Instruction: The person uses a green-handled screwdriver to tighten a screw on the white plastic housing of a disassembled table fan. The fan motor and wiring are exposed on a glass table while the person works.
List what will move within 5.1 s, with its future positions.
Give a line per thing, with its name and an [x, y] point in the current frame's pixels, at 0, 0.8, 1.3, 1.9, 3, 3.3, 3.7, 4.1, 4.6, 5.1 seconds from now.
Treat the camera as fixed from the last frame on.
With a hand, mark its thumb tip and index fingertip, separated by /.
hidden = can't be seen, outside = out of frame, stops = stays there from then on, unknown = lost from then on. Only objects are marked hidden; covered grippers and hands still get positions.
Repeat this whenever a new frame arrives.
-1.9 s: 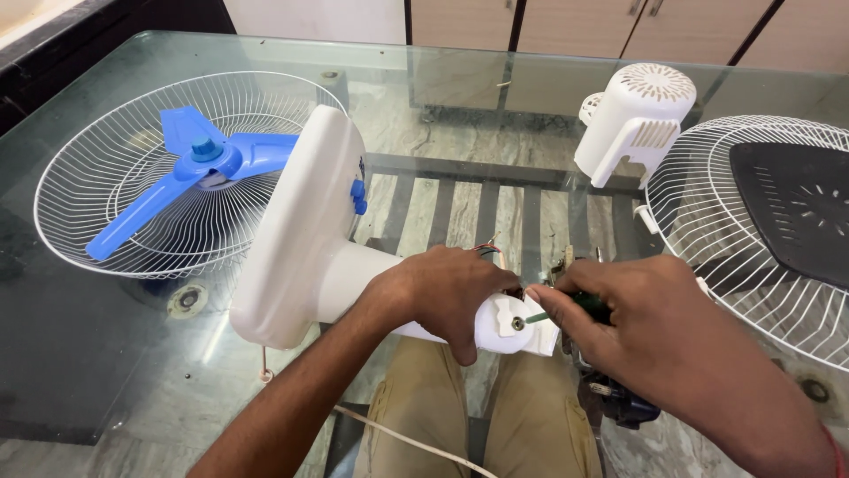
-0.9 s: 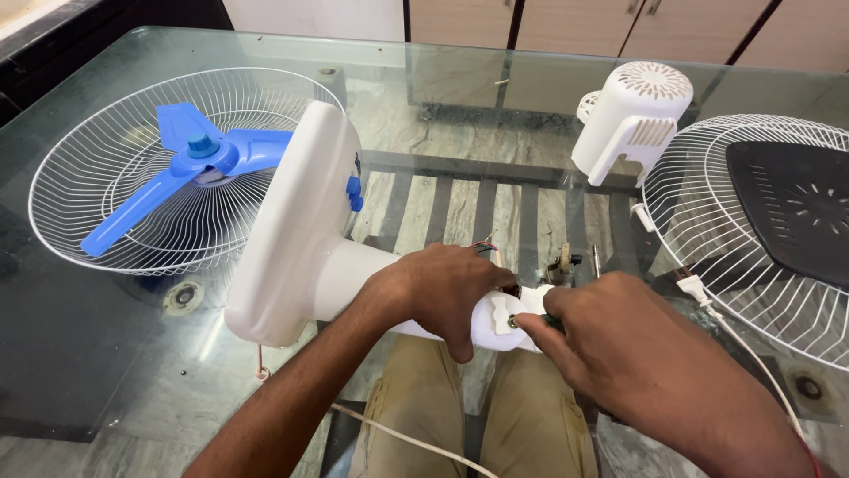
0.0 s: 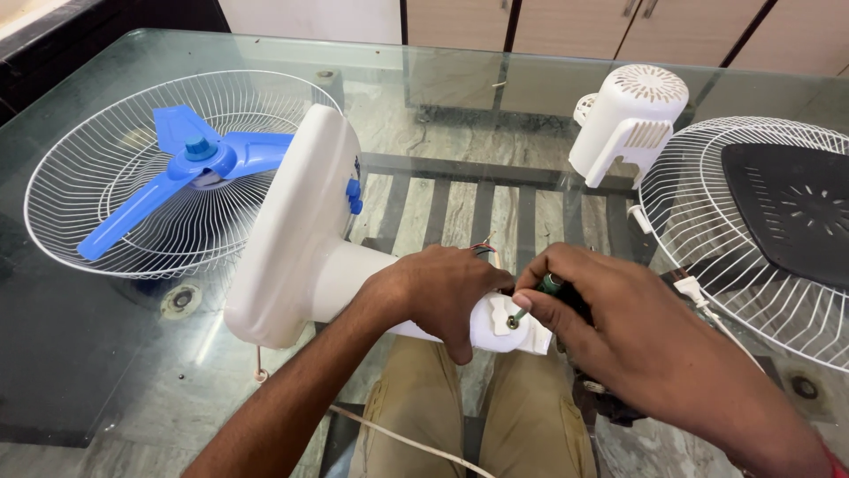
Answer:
green-handled screwdriver: [544, 289] [548, 306] [552, 312] [558, 325] [551, 320] [550, 310] [552, 302] [552, 306] [548, 303] [547, 310]
left hand: [455, 357]/[486, 308] [455, 358]/[492, 309] [454, 357]/[502, 301] [458, 359]/[490, 306] [459, 359]/[493, 308] [459, 361]/[497, 308] [462, 360]/[494, 308] [460, 361]/[488, 310] [460, 360]/[497, 307] [460, 361]/[501, 308]
right hand: [520, 307]/[540, 305] [543, 331]/[522, 292] [546, 344]/[536, 306] [579, 332]/[531, 323] [559, 335]/[531, 306] [555, 336]/[531, 300] [540, 326]/[534, 266] [544, 325]/[532, 269] [534, 324]/[548, 279] [532, 354]/[546, 281]

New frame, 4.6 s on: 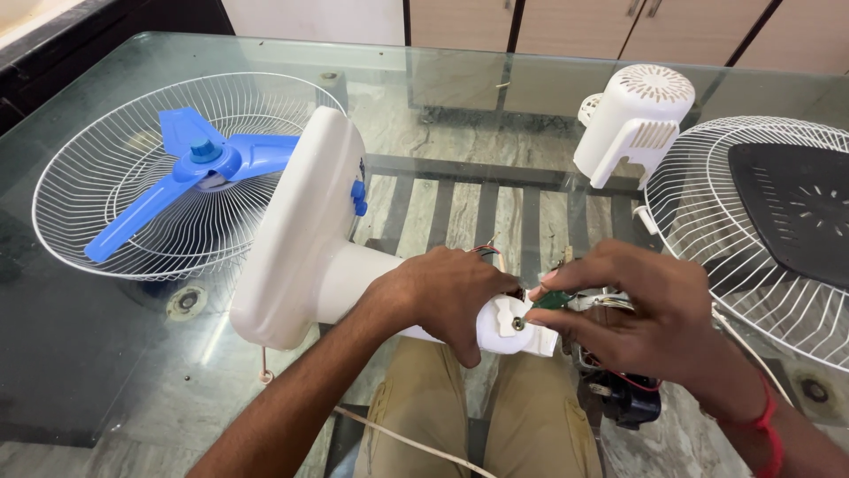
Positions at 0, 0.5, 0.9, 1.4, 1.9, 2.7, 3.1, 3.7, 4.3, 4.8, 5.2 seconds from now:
green-handled screwdriver: [553, 301] [552, 309] [554, 308] [552, 310] [548, 312] [550, 316] [550, 302] [551, 309] [572, 320] [561, 318] [558, 300]
left hand: [464, 359]/[501, 306] [464, 359]/[505, 307] [465, 359]/[500, 310] [463, 358]/[497, 308] [462, 359]/[480, 318] [465, 358]/[475, 320] [463, 360]/[507, 303] [461, 357]/[474, 319] [472, 358]/[504, 313] [466, 357]/[497, 310] [465, 356]/[493, 310]
right hand: [539, 323]/[553, 278] [537, 353]/[551, 279] [543, 334]/[551, 285] [558, 326]/[531, 295] [535, 347]/[511, 274] [547, 334]/[506, 275] [536, 329]/[509, 262] [535, 328]/[510, 271] [557, 326]/[578, 329] [585, 275]/[558, 327] [553, 259]/[593, 315]

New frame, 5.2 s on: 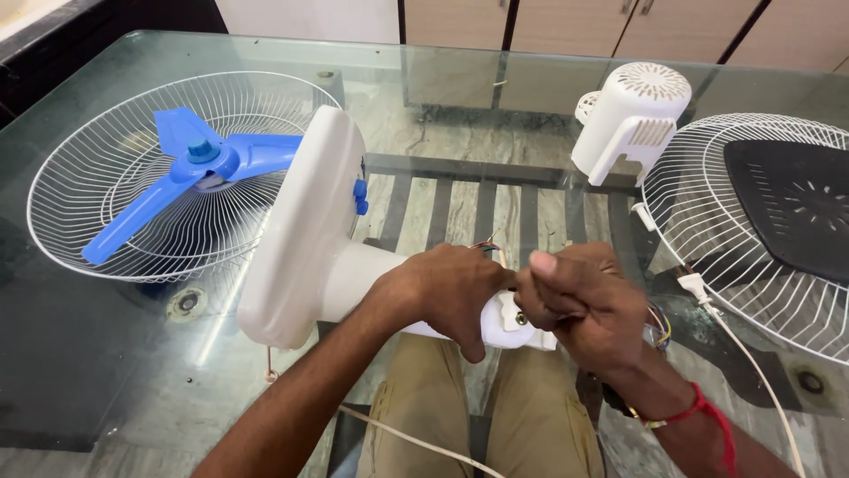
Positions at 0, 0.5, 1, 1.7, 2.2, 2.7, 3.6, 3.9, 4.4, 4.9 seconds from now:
green-handled screwdriver: [557, 295] [558, 313] [552, 297] [556, 323] [546, 303] [542, 301] [542, 298] [535, 303] [547, 315] [553, 302]
left hand: [465, 352]/[492, 307] [465, 355]/[496, 307] [463, 352]/[484, 309] [464, 357]/[494, 312] [462, 353]/[495, 308] [461, 353]/[495, 302] [459, 351]/[469, 318] [459, 352]/[488, 306] stops
right hand: [552, 254]/[591, 310] [603, 268]/[576, 335] [550, 264]/[586, 321] [547, 307]/[562, 349] [544, 310]/[581, 325] [599, 259]/[549, 287] [531, 272]/[534, 329] [573, 252]/[530, 287] [529, 305]/[561, 340] [573, 274]/[567, 322]

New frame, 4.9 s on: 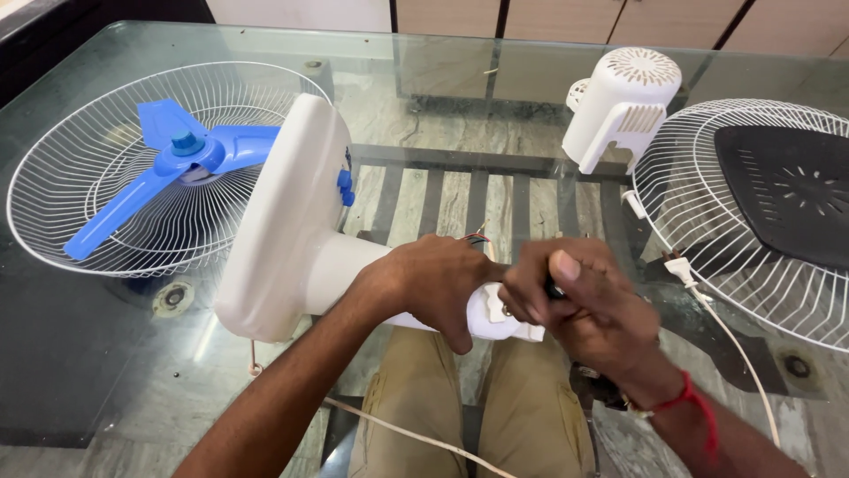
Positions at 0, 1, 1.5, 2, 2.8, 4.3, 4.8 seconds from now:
green-handled screwdriver: [547, 292] [541, 295] [539, 290] [541, 306] [535, 295] [545, 310] [545, 299]
left hand: [453, 342]/[482, 297] [453, 344]/[481, 294] [455, 346]/[469, 310] [455, 344]/[483, 297] [457, 348]/[501, 293] [455, 347]/[485, 301] [456, 348]/[477, 307]
right hand: [566, 263]/[561, 312] [535, 319]/[583, 310] [535, 277]/[501, 289] [515, 311]/[570, 333] [590, 252]/[542, 281] [544, 304]/[553, 349] [552, 269]/[552, 321]

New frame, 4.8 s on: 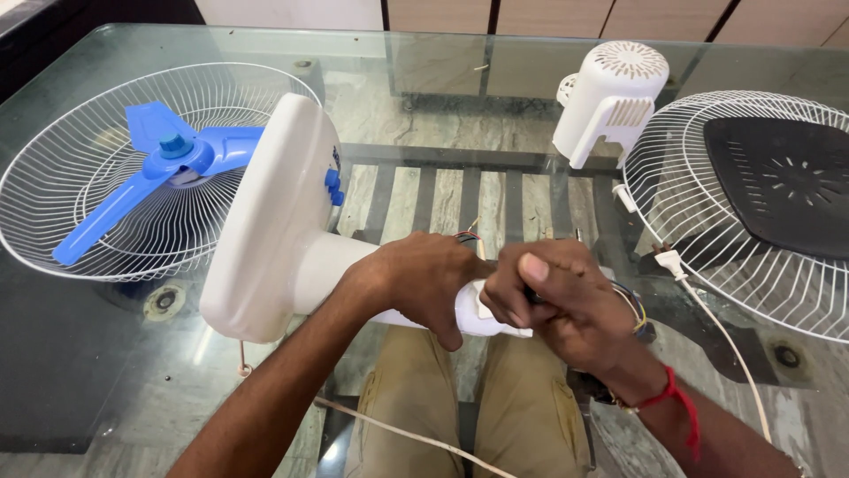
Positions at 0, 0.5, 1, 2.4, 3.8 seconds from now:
green-handled screwdriver: [532, 292] [526, 293] [531, 296] [528, 295] [519, 278]
right hand: [538, 263]/[540, 315] [558, 261]/[527, 304] [515, 311]/[568, 309] [518, 279]/[564, 317] [505, 275]/[505, 304]

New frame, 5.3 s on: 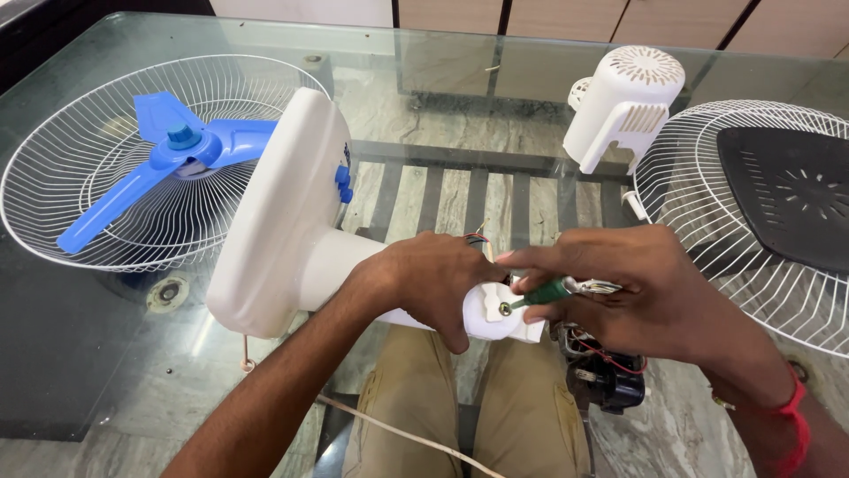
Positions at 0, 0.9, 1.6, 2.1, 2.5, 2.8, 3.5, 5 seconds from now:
left hand: [454, 343]/[474, 300] [454, 348]/[463, 312] [454, 346]/[482, 302] [454, 345]/[483, 298] [451, 346]/[479, 304] [453, 342]/[453, 313] [450, 342]/[493, 295] [452, 342]/[473, 303]
right hand: [535, 318]/[504, 259] [534, 319]/[507, 278] [523, 326]/[516, 277] [517, 315]/[501, 248] [530, 321]/[503, 262] [531, 303]/[539, 300] [549, 319]/[583, 327] [570, 245]/[581, 310]

